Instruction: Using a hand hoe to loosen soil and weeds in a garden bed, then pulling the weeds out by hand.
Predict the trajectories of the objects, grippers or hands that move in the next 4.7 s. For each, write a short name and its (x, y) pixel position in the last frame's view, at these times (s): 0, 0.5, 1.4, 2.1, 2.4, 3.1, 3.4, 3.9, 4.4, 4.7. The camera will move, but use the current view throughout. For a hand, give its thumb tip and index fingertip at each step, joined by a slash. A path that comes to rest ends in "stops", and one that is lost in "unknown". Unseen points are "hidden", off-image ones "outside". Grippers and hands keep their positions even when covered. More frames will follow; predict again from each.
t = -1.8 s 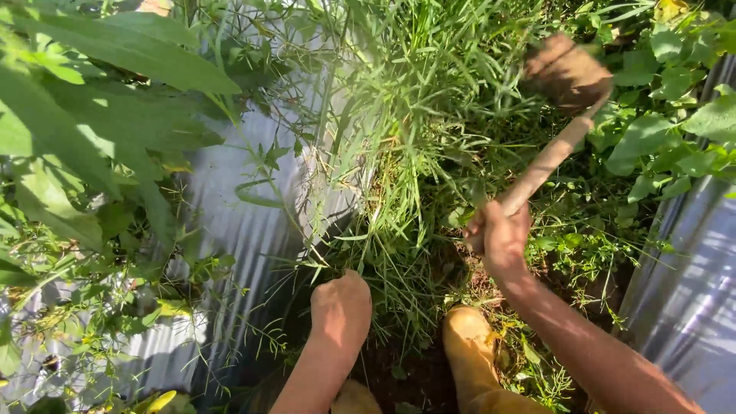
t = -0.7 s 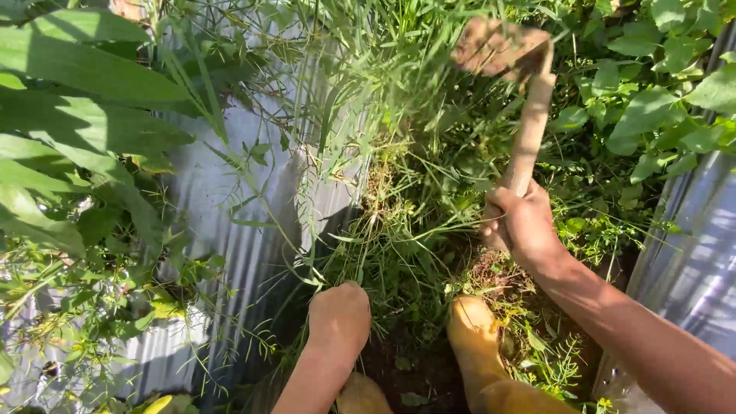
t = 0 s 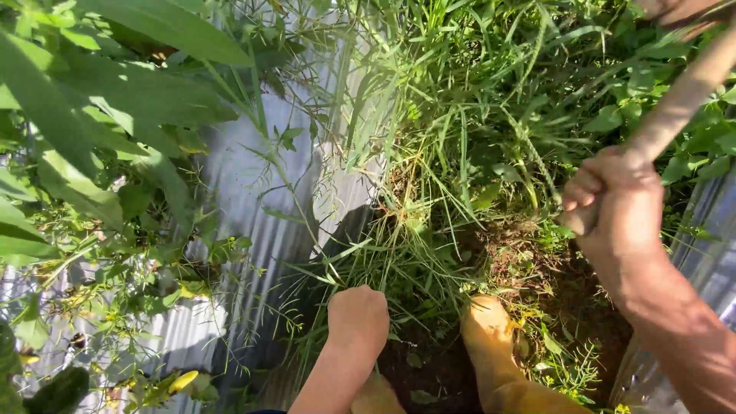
hand hoe with wooden handle: (685, 94) (463, 223) (494, 237) (475, 284) (474, 283) (480, 282) (482, 279) (480, 280) (527, 248) (494, 283)
bunch of long grassy weeds: (385, 255) (387, 259) (367, 290) (367, 280) (378, 279) (378, 279) (381, 278) (372, 282) (363, 307) (346, 330)
left hand: (358, 316)/(371, 334) (363, 316)/(373, 332) (359, 371)/(375, 375) (419, 309)/(416, 310) (436, 273)/(429, 266) (420, 248)/(424, 184) (410, 252)/(410, 210) (391, 263)/(393, 220) (371, 292)/(381, 274) (360, 325)/(369, 316)
right hand: (590, 171)/(608, 185) (477, 281)/(475, 269) (502, 313)/(510, 310) (483, 341)/(487, 328) (478, 339)/(484, 328) (484, 333)/(492, 328) (488, 331)/(496, 326) (492, 335)/(493, 328) (521, 318)/(520, 304) (503, 346)/(493, 323)

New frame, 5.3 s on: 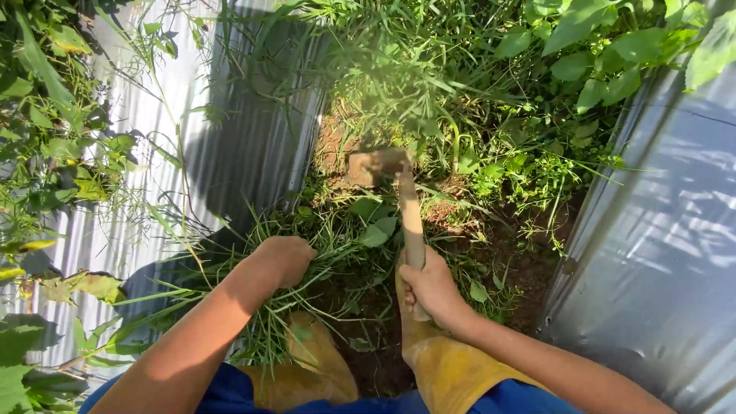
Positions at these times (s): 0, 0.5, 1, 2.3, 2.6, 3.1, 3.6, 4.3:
hand hoe with wooden handle: (411, 209) (394, 228) (380, 249) (386, 241) (388, 236) (388, 236) (403, 205) (420, 173)
bunch of long grassy weeds: (290, 278) (284, 278) (287, 279) (301, 271) (303, 268) (299, 275) (299, 286) (294, 274)
left hand: (294, 265)/(307, 264) (294, 262)/(305, 259) (293, 263)/(309, 254) (308, 220)/(338, 187) (310, 224)/(335, 198) (306, 240)/(331, 216) (304, 261)/(328, 242) (300, 231)/(306, 204)
right hand: (405, 272)/(404, 263) (400, 286)/(396, 280) (399, 308)/(397, 296) (396, 286)/(399, 282) (401, 281)/(401, 280) (400, 283)/(403, 283) (409, 262)/(412, 256) (409, 228)/(414, 224)

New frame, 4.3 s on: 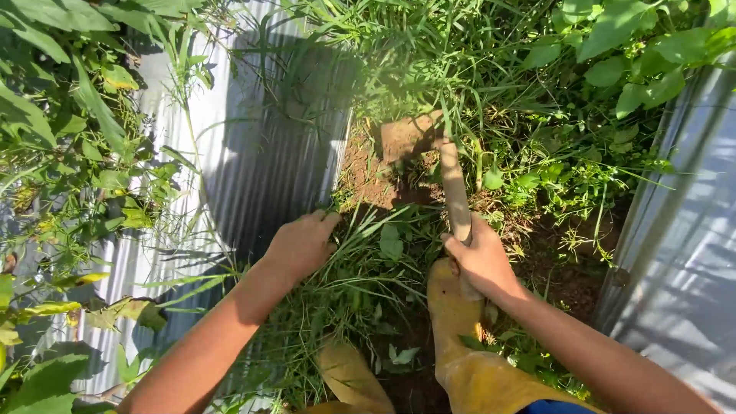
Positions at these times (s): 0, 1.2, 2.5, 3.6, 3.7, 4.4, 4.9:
hand hoe with wooden handle: (453, 179) (418, 176) (398, 199) (429, 181) (406, 210) (454, 197) (478, 194)
bunch of long grassy weeds: (328, 287) (333, 279) (350, 313) (349, 314) (350, 315) (340, 313) (333, 308)
left hand: (332, 244)/(336, 216) (330, 215)/(327, 221) (345, 298)/(340, 308) (344, 297)/(340, 306) (343, 298)/(339, 306) (338, 289)/(335, 300) (413, 264)/(408, 216)
right hand: (445, 237)/(449, 232) (398, 230)/(401, 227) (400, 250)/(405, 245) (417, 243)/(429, 230) (415, 263)/(422, 254) (458, 257)/(463, 248) (483, 248)/(485, 259)

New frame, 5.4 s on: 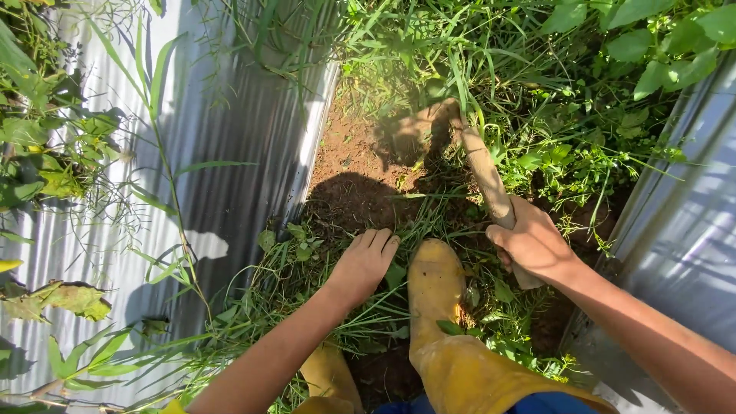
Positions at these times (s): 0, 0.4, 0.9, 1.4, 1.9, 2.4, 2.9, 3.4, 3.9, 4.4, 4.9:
hand hoe with wooden handle: (482, 164) (453, 200) (488, 134) (436, 173) (413, 250) (417, 209) (413, 267) (410, 266) (459, 179) (524, 175) (489, 218)
bunch of long grassy weeds: (316, 305) (303, 312) (287, 324) stops
left hand: (376, 265)/(394, 238) (373, 271)/(391, 253) (375, 275)/(389, 261) (374, 276)/(388, 263) (377, 277)/(389, 266) (373, 281)/(388, 270) (373, 293)/(391, 283) (370, 294)/(389, 284) (358, 288)/(377, 280) (355, 284)/(373, 278) (365, 293)/(370, 290)
right hand: (491, 232)/(489, 221) (473, 264)/(475, 249) (467, 227)/(467, 215) (456, 249)/(462, 241) (452, 304)/(449, 296) (447, 272)/(454, 258) (454, 327)/(456, 315) (450, 329)/(454, 317) (472, 268)/(481, 262) (518, 262)/(528, 265) (506, 298)/(511, 294)

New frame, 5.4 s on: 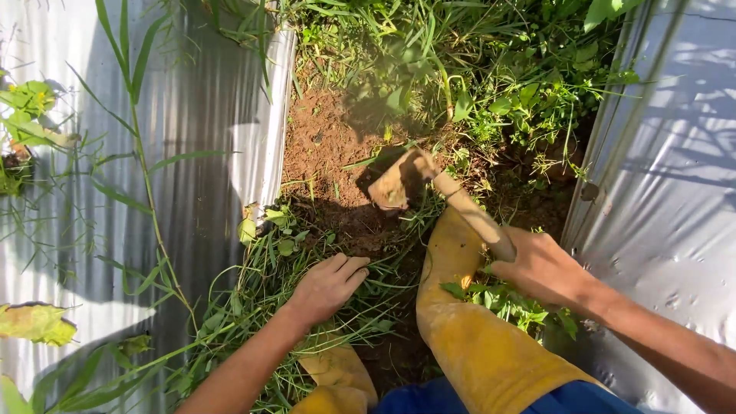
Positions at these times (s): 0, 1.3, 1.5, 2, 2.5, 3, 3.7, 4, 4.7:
hand hoe with wooden handle: (460, 201) (490, 157) (496, 140) (482, 111) (432, 124) (398, 165) (434, 168) (421, 180) (425, 186)
bunch of long grassy weeds: (287, 304) (287, 304) (287, 304) (287, 304) (287, 304) (287, 304) (287, 304) (287, 304) (286, 337)
left hand: (358, 275)/(362, 271) (338, 281)/(348, 283) (339, 282)/(347, 285) (335, 287)/(344, 290) (332, 293)/(342, 293) (331, 293)/(343, 293) (333, 290)/(358, 273) (326, 279)/(340, 232) (333, 290)/(344, 272)
right hand: (496, 266)/(499, 258) (507, 241)/(509, 235) (483, 238)/(481, 214) (473, 205)/(476, 190) (447, 219)/(448, 192) (432, 237)/(438, 229) (459, 242)/(466, 244) (458, 246)/(465, 247) (456, 250)/(463, 247)

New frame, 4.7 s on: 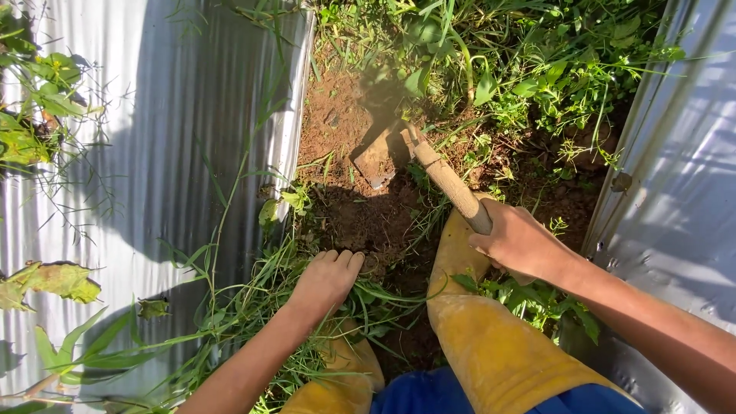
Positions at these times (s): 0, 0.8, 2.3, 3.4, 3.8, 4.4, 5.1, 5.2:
hand hoe with wooden handle: (438, 170) (434, 174) (378, 216) (384, 174) (418, 115) (385, 144) (369, 196) (384, 161)
bunch of long grassy weeds: (293, 313) (277, 326) (234, 360) (218, 354) stops
small tuft of grass: (290, 200) (290, 200) (290, 200) (294, 196) (319, 180) (314, 192) (331, 248) (332, 252)
left hand: (344, 273)/(356, 257) (337, 320)/(347, 296) (273, 406)/(277, 379) (292, 194)/(285, 190) (311, 211)/(311, 201) (308, 218)/(312, 219) (319, 258)/(317, 274) (320, 262)/(317, 279)
right hand: (467, 238)/(476, 235) (468, 247)/(469, 214) (426, 260)/(432, 244) (427, 239)/(436, 228) (417, 200)/(420, 180) (394, 223)/(395, 214) (402, 255)/(405, 250) (406, 234)/(408, 229)

